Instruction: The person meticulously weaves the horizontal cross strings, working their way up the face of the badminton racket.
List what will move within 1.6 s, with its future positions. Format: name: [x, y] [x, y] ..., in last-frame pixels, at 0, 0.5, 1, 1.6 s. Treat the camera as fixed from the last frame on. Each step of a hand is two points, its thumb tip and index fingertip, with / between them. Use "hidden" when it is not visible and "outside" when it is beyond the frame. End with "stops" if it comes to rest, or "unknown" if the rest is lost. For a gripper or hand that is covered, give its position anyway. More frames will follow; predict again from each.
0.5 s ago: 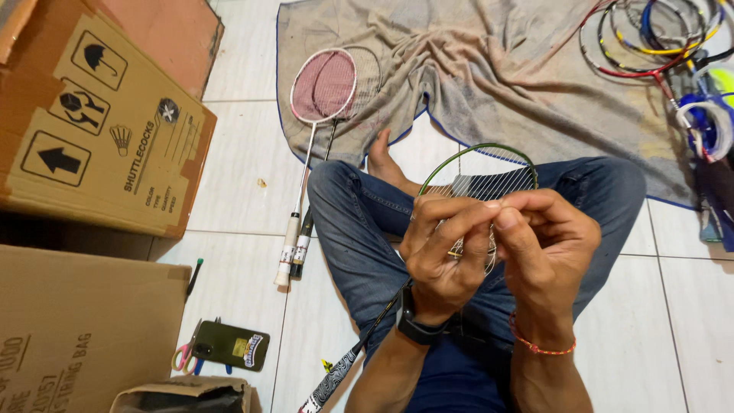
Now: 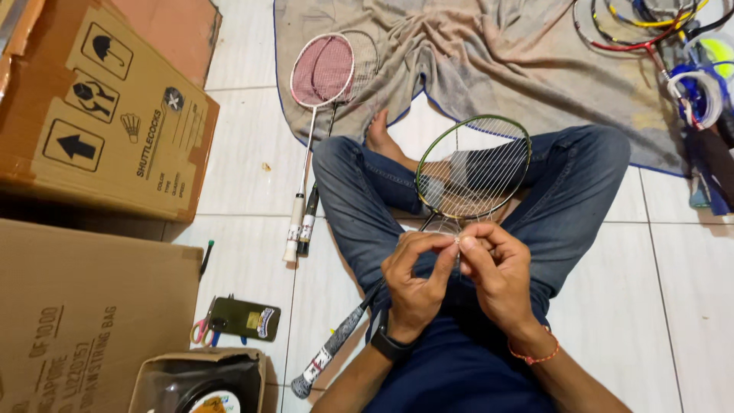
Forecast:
thin white racket string: [454, 229] [467, 226] [468, 227] [471, 233]
left hand: [457, 244]/[450, 237] [465, 241]/[471, 232] [462, 246]/[463, 241] [466, 251]/[469, 241]
right hand: [465, 236]/[458, 236] [473, 233]/[469, 230] [468, 240]/[463, 239] [474, 248]/[470, 246]

